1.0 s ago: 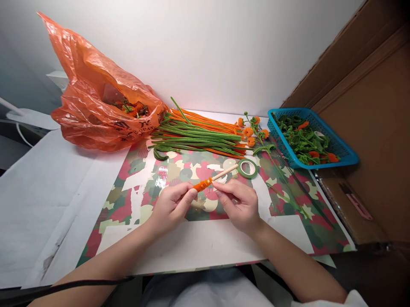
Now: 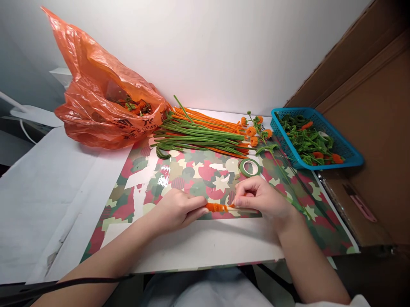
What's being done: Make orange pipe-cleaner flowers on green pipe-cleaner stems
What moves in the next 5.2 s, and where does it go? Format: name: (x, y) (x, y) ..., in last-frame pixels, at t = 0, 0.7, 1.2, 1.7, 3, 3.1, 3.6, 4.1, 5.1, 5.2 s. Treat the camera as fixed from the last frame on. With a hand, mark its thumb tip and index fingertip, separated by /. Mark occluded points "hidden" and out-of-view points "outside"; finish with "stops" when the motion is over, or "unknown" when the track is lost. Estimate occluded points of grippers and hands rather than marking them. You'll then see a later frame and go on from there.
orange pipe cleaner: (218, 207) (209, 181) (216, 206) (216, 201) (215, 179) (216, 177) (224, 205) (218, 181) (220, 190) (217, 188)
thin wooden stick: (225, 207) (216, 178) (230, 205) (224, 200) (217, 178) (217, 177) (228, 204) (218, 180) (221, 189) (218, 188)
left hand: (205, 206)/(196, 213) (197, 187)/(193, 197) (202, 207)/(198, 215) (202, 201)/(194, 208) (196, 186)/(192, 197) (195, 186)/(192, 200) (202, 205)/(198, 217) (198, 188)/(193, 203) (200, 194)/(190, 207) (199, 192)/(190, 205)
right hand: (231, 203)/(238, 208) (226, 183)/(223, 189) (230, 199)/(233, 202) (231, 193)/(237, 199) (234, 181)/(242, 194) (234, 182)/(240, 196) (248, 180)/(255, 195) (242, 177)/(248, 191) (235, 177)/(245, 187) (234, 178)/(242, 186)

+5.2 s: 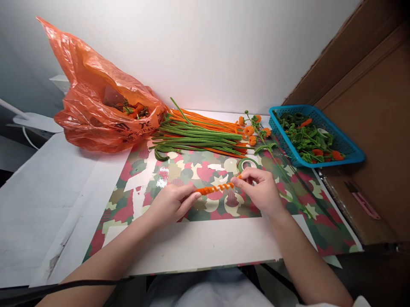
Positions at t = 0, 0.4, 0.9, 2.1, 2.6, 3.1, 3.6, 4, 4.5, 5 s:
orange pipe cleaner: (215, 188) (216, 186) (214, 183) (215, 202) (223, 203) (215, 187) (214, 190) (215, 189) (214, 192) (211, 195)
thin wooden stick: (217, 188) (216, 186) (215, 183) (224, 200) (225, 203) (218, 186) (218, 189) (218, 189) (216, 192) (214, 195)
left hand: (197, 193)/(189, 206) (197, 191)/(189, 203) (195, 189)/(189, 200) (207, 202)/(198, 219) (209, 202)/(197, 221) (197, 194)/(189, 206) (198, 194)/(191, 203) (198, 195)/(191, 204) (201, 194)/(190, 213) (201, 196)/(185, 211)
right hand: (231, 178)/(240, 186) (236, 171)/(236, 185) (233, 179)/(232, 177) (224, 204)/(222, 201) (231, 196)/(224, 201) (229, 190)/(222, 176) (226, 184)/(229, 190) (231, 189)/(230, 186) (230, 192)/(227, 190) (233, 193)/(225, 193)

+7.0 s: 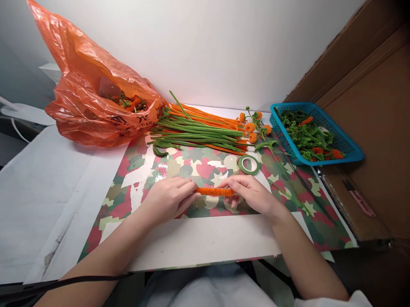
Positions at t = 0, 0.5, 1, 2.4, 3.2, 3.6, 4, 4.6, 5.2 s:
orange pipe cleaner: (215, 192) (212, 196) (210, 199) (214, 203) (212, 204) stops
left hand: (197, 191)/(190, 196) (204, 196)/(202, 193) (206, 199)/(202, 201) (207, 202)/(202, 209) (207, 203)/(204, 206) (205, 203)/(201, 206) (208, 204)/(202, 207) (206, 203)/(201, 210) (207, 205)/(200, 211)
right hand: (225, 182)/(221, 194) (218, 191)/(230, 205) (211, 201)/(213, 212) (210, 205)/(212, 213) (211, 206)/(217, 216) (212, 205)/(218, 216) (212, 204)/(217, 216) (211, 204)/(217, 215) (210, 206)/(211, 217)

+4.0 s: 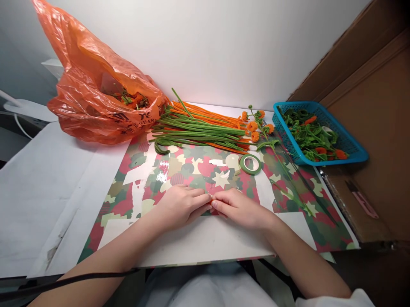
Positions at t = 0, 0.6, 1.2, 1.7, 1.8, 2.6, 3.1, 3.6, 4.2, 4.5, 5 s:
orange pipe cleaner: (212, 201) (211, 201) (211, 203) (211, 202) (211, 202) (211, 203) (211, 202) (205, 202) (211, 195) (209, 195) (215, 188)
left hand: (209, 203)/(203, 206) (207, 201)/(202, 208) (209, 204)/(201, 209) (210, 202)/(199, 208) (210, 202)/(200, 208) (210, 203)/(200, 209) (208, 201)/(197, 207) (202, 202)/(190, 214) (204, 195)/(201, 196) (202, 195)/(200, 204) (200, 190)/(197, 193)
right hand: (213, 203)/(218, 215) (212, 202)/(218, 214) (211, 204)/(212, 215) (210, 204)/(217, 213) (210, 204)/(217, 214) (211, 204)/(218, 215) (211, 198)/(218, 214) (208, 205)/(211, 210) (216, 190)/(227, 205) (214, 196)/(215, 203) (224, 175)/(216, 187)

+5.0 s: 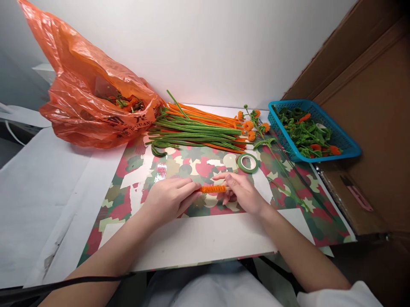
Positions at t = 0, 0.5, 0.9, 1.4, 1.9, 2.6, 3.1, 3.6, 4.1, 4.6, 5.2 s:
orange pipe cleaner: (213, 188) (212, 191) (207, 192) (214, 176) (210, 187) (208, 188) (213, 181) (212, 188) stops
thin wooden stick: (215, 188) (213, 191) (208, 192) (209, 175) (209, 186) (207, 188) (209, 182) (208, 188) (206, 189) hidden hidden
left hand: (199, 191)/(195, 194) (201, 192)/(198, 193) (199, 193)/(196, 197) (185, 178)/(186, 173) (196, 186)/(197, 188) (200, 189)/(200, 191) (195, 185)/(195, 185) (202, 189)/(199, 191) (204, 189)/(204, 191) (202, 188)/(202, 189) (202, 191)/(203, 193)
right hand: (222, 175)/(214, 187) (214, 186)/(219, 199) (214, 191)/(215, 198) (230, 172)/(232, 178) (219, 186)/(222, 188) (216, 190)/(212, 188) (228, 173)/(229, 189) (220, 190)/(222, 200) (216, 189)/(221, 198) stops

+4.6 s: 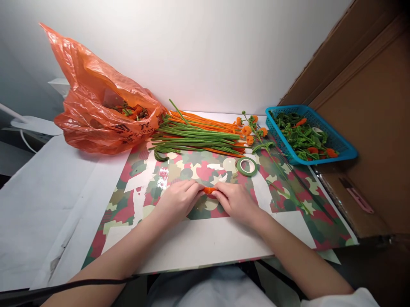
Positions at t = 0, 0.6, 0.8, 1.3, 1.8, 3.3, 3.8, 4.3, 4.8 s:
orange pipe cleaner: (209, 190) (210, 191) (210, 191) (208, 195) (210, 198) (211, 200) (208, 200) (209, 203) (208, 204)
left hand: (202, 191)/(203, 193) (202, 193)/(204, 196) (203, 194)/(203, 196) (202, 196)/(196, 201) (206, 198)/(201, 205) (207, 201)/(205, 203) (204, 199)/(201, 210) (206, 201)/(198, 215) (207, 201)/(199, 216)
right hand: (214, 192)/(219, 200) (216, 192)/(221, 203) (216, 192)/(221, 202) (215, 196)/(219, 205) (214, 197)/(219, 207) (215, 195)/(223, 209) (209, 202)/(212, 206) (208, 205)/(210, 209) (209, 205)/(212, 211)

